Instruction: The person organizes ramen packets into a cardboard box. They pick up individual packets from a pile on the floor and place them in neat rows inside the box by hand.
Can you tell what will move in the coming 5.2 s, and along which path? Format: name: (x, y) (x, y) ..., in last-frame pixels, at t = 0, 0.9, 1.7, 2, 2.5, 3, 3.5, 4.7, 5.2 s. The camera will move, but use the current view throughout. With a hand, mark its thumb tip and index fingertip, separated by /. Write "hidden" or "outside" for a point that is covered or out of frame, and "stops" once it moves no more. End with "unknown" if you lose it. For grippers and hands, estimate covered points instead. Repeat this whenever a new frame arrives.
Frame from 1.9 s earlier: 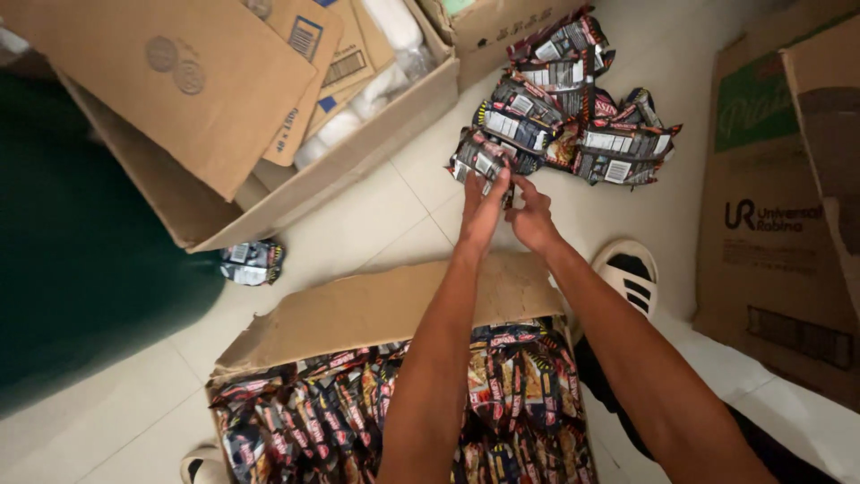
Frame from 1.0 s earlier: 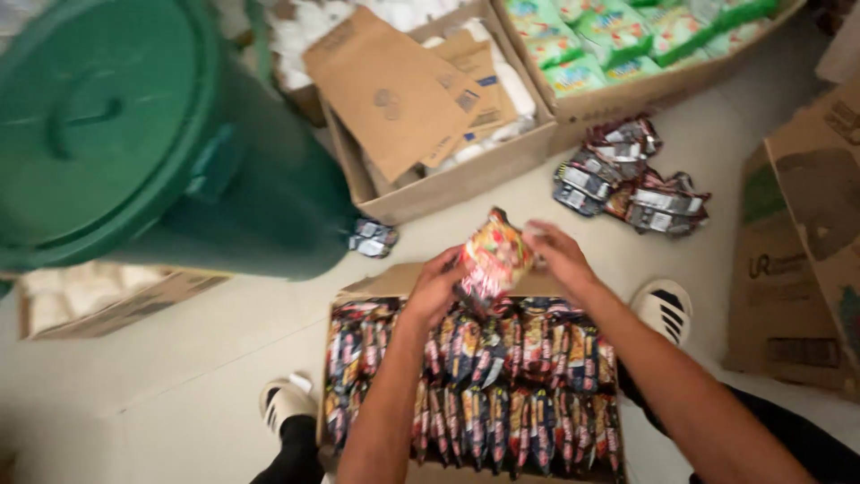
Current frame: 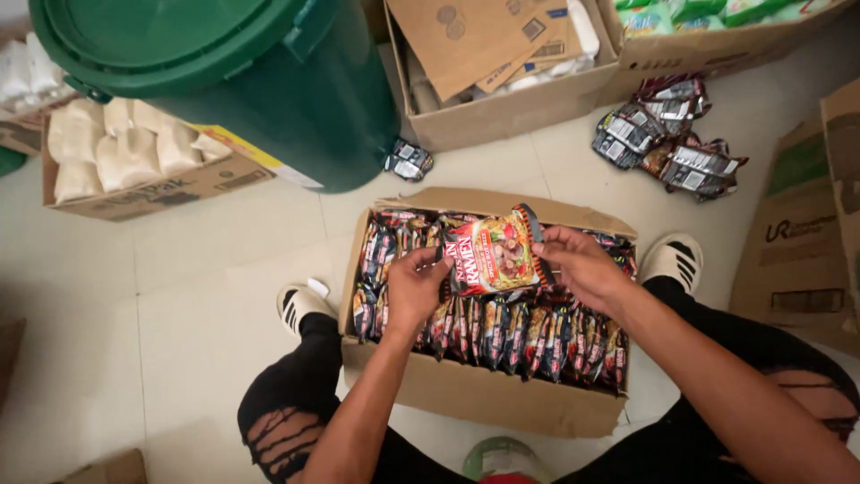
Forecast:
red Nissin ramen packet: (493, 253) (475, 242) (454, 278) (435, 269) (451, 337) (457, 350) (440, 341) (402, 271) (407, 274)
left hand: (451, 261)/(449, 257) (408, 240)/(412, 241) (431, 325)/(409, 280) (411, 286)/(409, 270) (432, 345)/(438, 319) (446, 354)/(446, 332) (431, 354)/(424, 328) (420, 272)/(407, 246) (419, 273)/(403, 244)
right hand: (537, 247)/(537, 245) (529, 234)/(528, 232) (487, 257)/(487, 256) (475, 254)/(473, 253) (477, 356)/(470, 337) (477, 369)/(477, 337) (461, 346)/(456, 322) (426, 296)/(426, 258) (425, 296)/(426, 259)

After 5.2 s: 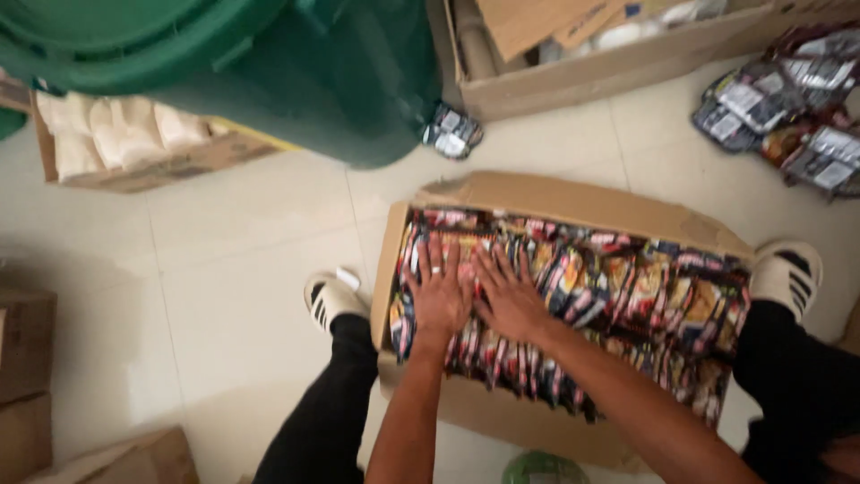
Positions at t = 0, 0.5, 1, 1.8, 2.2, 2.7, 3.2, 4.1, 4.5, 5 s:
dark blue Nissin ramen packet: (453, 132) (453, 132) (459, 155) (461, 127) (499, 174) (532, 306) (492, 318) (500, 325) (497, 321) (493, 299)
left hand: (469, 276)/(452, 241) (452, 162)/(436, 143) (471, 177)/(434, 151) (415, 140)/(414, 140) (436, 197)/(436, 192) (461, 297)/(461, 295) (422, 305)/(426, 304) (427, 301)/(429, 300) (434, 303)/(440, 299) (465, 296)/(463, 293)
right hand: (475, 302)/(477, 258) (495, 160)/(501, 144) (488, 158)/(483, 159) (503, 127)/(499, 108) (563, 151)/(553, 133) (609, 272)/(615, 252) (562, 327)/(551, 294) (573, 313)/(565, 296) (572, 303)/(574, 294) (560, 281)/(545, 284)

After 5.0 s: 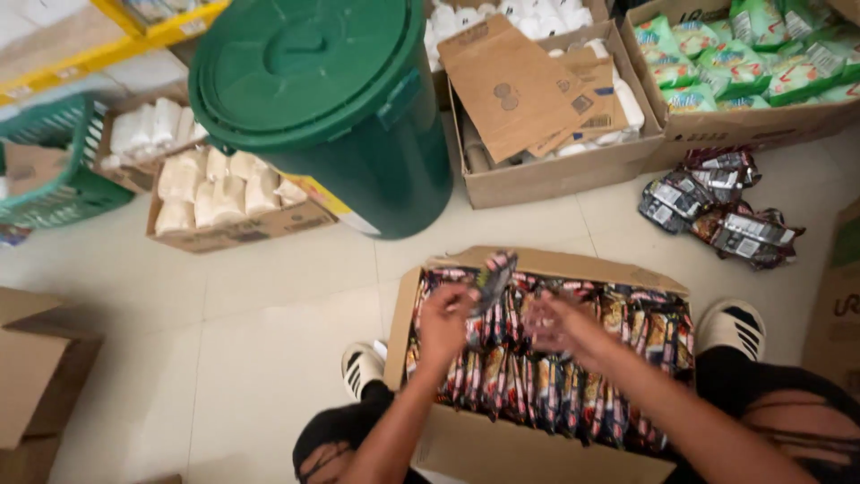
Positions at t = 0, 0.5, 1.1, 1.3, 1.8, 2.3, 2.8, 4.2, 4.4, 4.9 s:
dark blue Nissin ramen packet: (492, 282) (518, 312) (507, 325) (527, 322) stops
red Nissin ramen packet: (752, 237) (752, 237) (752, 237) (752, 237) (752, 237) (752, 237) (752, 237) (752, 237) (752, 237) (758, 273)
open cardboard box of ramen packets: (544, 363) (544, 363) (544, 363) (544, 363) (544, 363) (544, 363) (527, 363) (567, 356) stops
left hand: (473, 296)/(472, 294) (513, 352)/(527, 338) (515, 373)/(519, 344) (515, 338)/(507, 306) (522, 341)/(511, 310) (522, 333)/(505, 299) (403, 324)/(400, 329) (514, 235)/(499, 223) (618, 234)/(606, 213) (745, 282)/(724, 279)
right hand: (545, 294)/(535, 301) (536, 322)/(533, 322) (523, 347)/(539, 332) (520, 349)/(528, 312) (524, 356)/(526, 320) (558, 360)/(564, 326) (653, 348)/(689, 368) (743, 306)/(773, 319) (766, 301)/(797, 305) (757, 297)/(787, 279)

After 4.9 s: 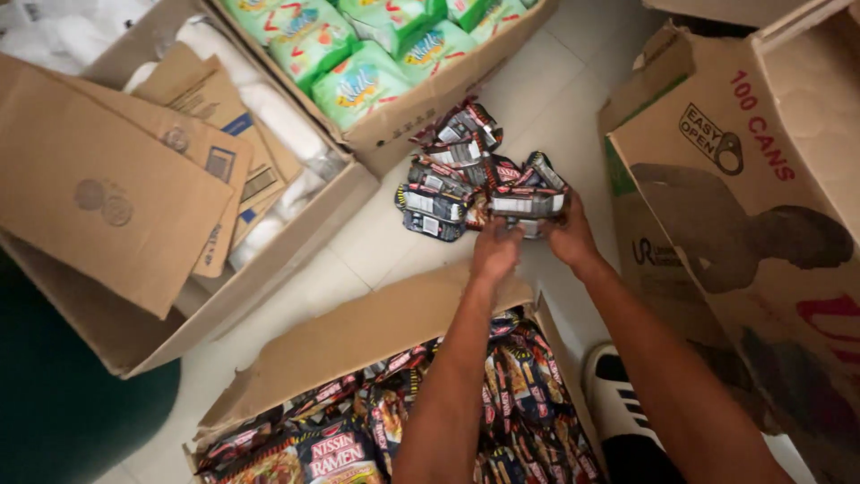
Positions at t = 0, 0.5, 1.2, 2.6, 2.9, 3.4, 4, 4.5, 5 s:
red Nissin ramen packet: (527, 206) (499, 237) (407, 425) (426, 424) (416, 410) (412, 409) (418, 428) stops
left hand: (522, 224)/(506, 220) (490, 233)/(487, 221) (391, 435)/(383, 405) (422, 442)/(407, 416) (408, 433)/(395, 415) (406, 438)/(391, 433) (445, 432)/(413, 391) (442, 422)/(410, 385) (418, 419)/(391, 389)
right hand: (541, 224)/(554, 187) (500, 294)/(501, 273) (447, 355)/(438, 352) (435, 364)/(430, 355) (447, 350)/(433, 340) (432, 358)/(423, 342) (473, 424)/(425, 360) (472, 429)/(416, 371) (457, 407)/(421, 357)

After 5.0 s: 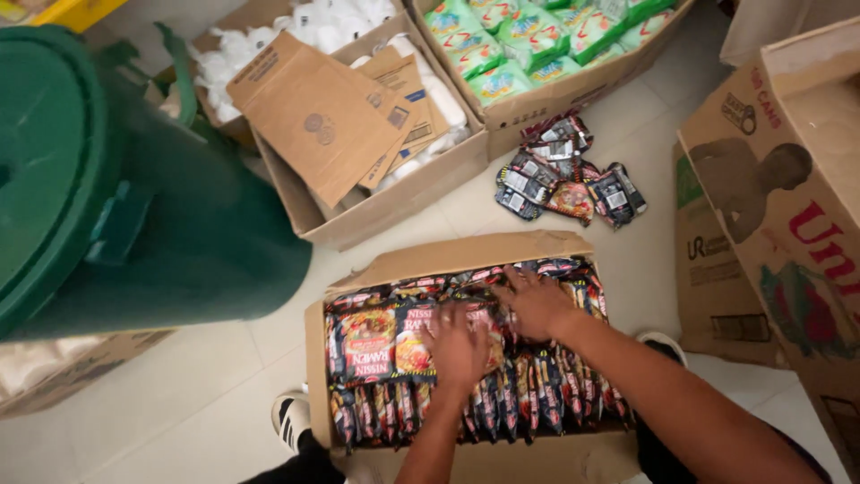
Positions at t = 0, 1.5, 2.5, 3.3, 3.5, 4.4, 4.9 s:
dark blue Nissin ramen packet: (521, 190) (502, 206) (554, 263) (574, 268) (565, 270) (544, 321) (545, 327)
left hand: (485, 324)/(464, 303) (489, 209)/(491, 205) (505, 286)/(507, 274) (500, 297)/(498, 290) (521, 311)/(508, 294) (526, 333)/(524, 314) (519, 334)/(519, 316)
right hand: (516, 327)/(492, 284) (534, 205)/(533, 196) (614, 236)/(602, 239) (635, 227)/(622, 227) (630, 229)/(617, 226) (594, 283)/(581, 269) (602, 278)/(600, 291)

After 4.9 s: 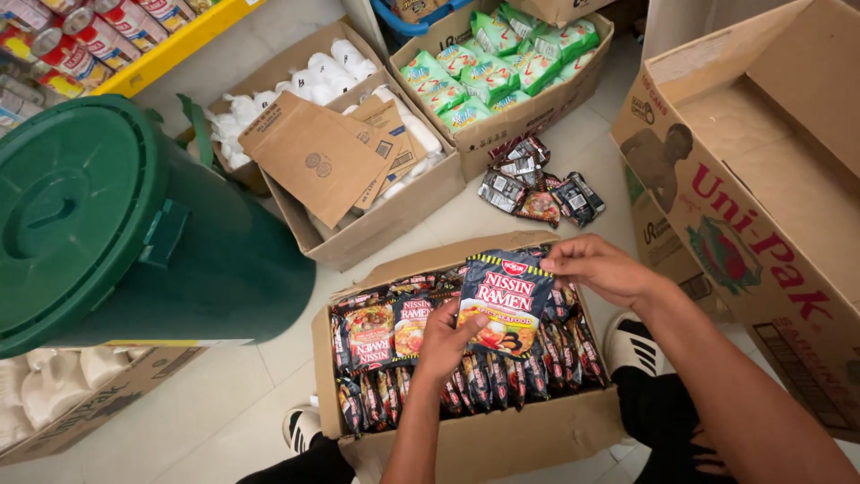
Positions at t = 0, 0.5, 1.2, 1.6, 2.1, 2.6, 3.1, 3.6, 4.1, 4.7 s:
left hand: (485, 316)/(486, 303) (482, 304)/(469, 302) (498, 333)/(464, 305) (511, 324)/(497, 293) (514, 327)/(501, 299) (514, 328)/(502, 301) (515, 330)/(501, 302) (515, 329)/(503, 300) (507, 262)/(500, 252) (517, 223)/(504, 219)
right hand: (546, 263)/(547, 275) (516, 289)/(527, 253) (512, 332)/(515, 302) (530, 354)/(516, 307) (533, 361)/(518, 312) (536, 360)/(518, 314) (536, 361)/(518, 316) (526, 352)/(520, 314) (545, 266)/(551, 246) (533, 218)/(541, 200)

